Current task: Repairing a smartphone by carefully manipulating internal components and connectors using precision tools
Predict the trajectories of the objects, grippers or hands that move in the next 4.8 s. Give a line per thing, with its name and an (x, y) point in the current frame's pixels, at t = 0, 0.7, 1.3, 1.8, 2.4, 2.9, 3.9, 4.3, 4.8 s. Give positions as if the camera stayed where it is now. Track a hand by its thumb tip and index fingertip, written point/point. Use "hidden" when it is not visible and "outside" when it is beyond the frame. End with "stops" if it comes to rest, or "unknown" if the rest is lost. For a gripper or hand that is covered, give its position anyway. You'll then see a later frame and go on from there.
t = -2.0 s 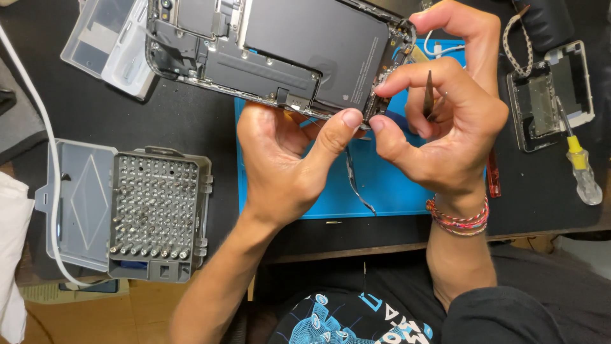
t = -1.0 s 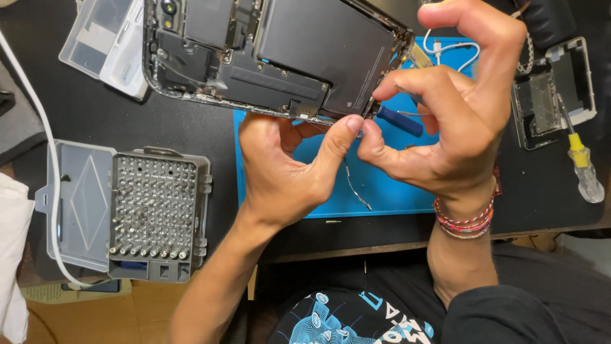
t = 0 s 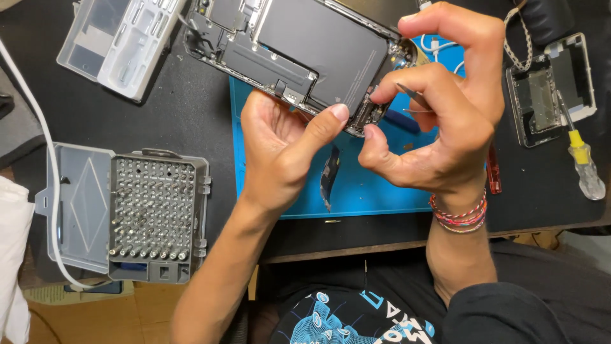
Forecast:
opened smartphone chassis: (301, 50) (298, 61) (307, 65) (310, 65) (279, 58) (255, 50) (261, 61) (265, 66) (264, 69)
metal tweezers: (416, 99) (433, 119) (427, 124) (430, 126) (422, 104) (421, 133) stops
left hand: (342, 107)/(329, 94) (347, 119)/(333, 94) (357, 131)/(331, 103) (357, 130)/(340, 108) (344, 118)/(324, 96) (318, 105)/(292, 77) (349, 115)/(341, 116) (354, 115)/(347, 116) (356, 118)/(344, 117)
right hand: (369, 112)/(381, 95) (387, 124)/(383, 103) (368, 133)/(394, 117) (366, 141)/(397, 120) (375, 132)/(376, 82) (383, 116)/(400, 119) (391, 110)/(401, 116) (391, 113)/(402, 118) (391, 113)/(401, 124)

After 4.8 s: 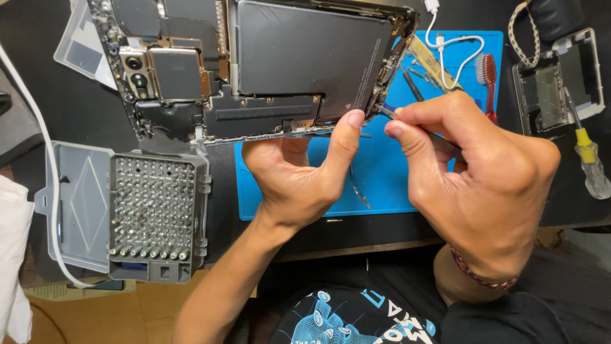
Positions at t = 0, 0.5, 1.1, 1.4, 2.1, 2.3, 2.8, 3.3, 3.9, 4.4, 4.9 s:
opened smartphone chassis: (264, 65) (268, 68) (269, 58) (289, 46) (290, 49) (286, 52) (288, 83) (277, 88) (275, 58) (285, 51) (288, 69)
metal tweezers: (430, 132) (432, 132) (429, 125) (435, 126) (445, 139) (444, 141) (438, 137) (440, 127) (443, 128) (445, 125) (440, 121)
left hand: (359, 116)/(347, 115) (360, 116)/(348, 116) (354, 115)/(350, 125) (349, 104)/(335, 99) (349, 109)/(336, 98) (353, 108)/(343, 101) (372, 127)/(352, 119) (369, 126)/(347, 109) (356, 112)/(348, 129) (352, 108)/(335, 132) (362, 112)/(356, 101)
right hand: (394, 111)/(405, 122) (395, 113)/(407, 119) (390, 120)/(400, 119) (395, 119)/(407, 120) (398, 120)/(418, 122) (400, 118)/(420, 129) (406, 115)/(410, 121) (399, 116)/(409, 119) (398, 110)/(413, 111) stops

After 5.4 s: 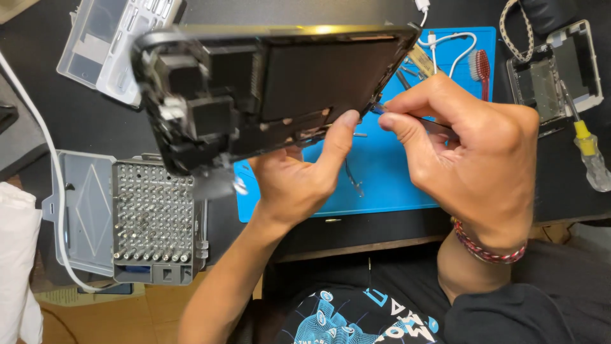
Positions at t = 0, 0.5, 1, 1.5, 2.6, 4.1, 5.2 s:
opened smartphone chassis: (279, 88) (278, 52) (276, 55) (257, 58) (274, 55) (262, 53) (307, 116)
metal tweezers: (426, 122) (426, 120) (424, 118) (431, 114) (438, 140) (426, 131) (422, 138)
left hand: (352, 121)/(333, 105) (338, 103)/(324, 129) (339, 100)/(331, 126) (336, 100)/(329, 121) (335, 109)/(331, 112) (324, 100)/(316, 106) (365, 125)/(329, 99)
right hand: (386, 107)/(398, 115) (386, 114)/(396, 113) (385, 113)/(391, 110) (396, 103)/(410, 99) (365, 112)/(384, 97) (398, 115)/(402, 116) (398, 120)/(391, 129)

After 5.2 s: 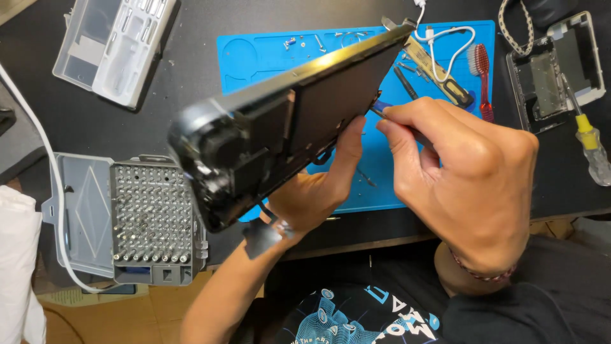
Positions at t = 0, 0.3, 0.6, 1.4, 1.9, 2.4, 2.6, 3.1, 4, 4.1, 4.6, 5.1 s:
opened smartphone chassis: (301, 115) (247, 75) (251, 53) (228, 67) (233, 71) (228, 54) (246, 49) (254, 48) (258, 71) (258, 73) (252, 65) (252, 65)
metal tweezers: (418, 135) (422, 133) (416, 133) (412, 131) (410, 127) (407, 123) (404, 117) (416, 123) (422, 127) stops
left hand: (359, 123)/(323, 97) (343, 116)/(324, 105) (318, 99)/(313, 109) (321, 108)/(317, 115) (327, 108)/(314, 101) (308, 97)/(301, 122) (311, 92)/(306, 106) (308, 92)/(299, 71) (342, 112)/(330, 105) (344, 112)/(332, 105) (339, 110)/(331, 112) (339, 110)/(327, 107)
right hand: (393, 117)/(387, 127) (381, 116)/(387, 124) (372, 117)/(383, 118) (364, 116)/(377, 116) (367, 107)/(372, 116) (357, 111)/(369, 110) (358, 105)/(370, 109) (367, 108)/(378, 109) (387, 109)/(390, 119) (388, 110)/(393, 123) stops

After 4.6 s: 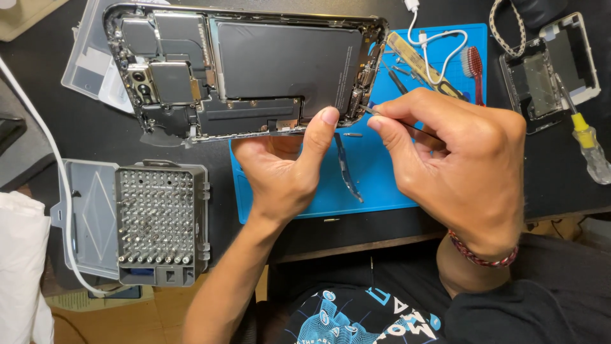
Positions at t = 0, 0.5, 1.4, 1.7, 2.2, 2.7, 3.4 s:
opened smartphone chassis: (248, 73) (248, 73) (244, 61) (255, 58) (285, 59) (298, 68) (293, 65)
metal tweezers: (411, 128) (411, 129) (408, 129) (409, 123) (419, 135) (421, 139) (411, 151)
left hand: (332, 114)/(324, 116) (332, 114)/(321, 110) (317, 108)/(299, 144) (324, 103)/(309, 130) (336, 119)/(331, 114) (322, 113)/(317, 94) (314, 110)/(322, 73)
right hand: (376, 111)/(383, 126) (375, 112)/(382, 127) (362, 118)/(372, 119) (369, 112)/(379, 121) (377, 136)/(383, 139) (376, 141)/(380, 134) (336, 145)/(354, 117)

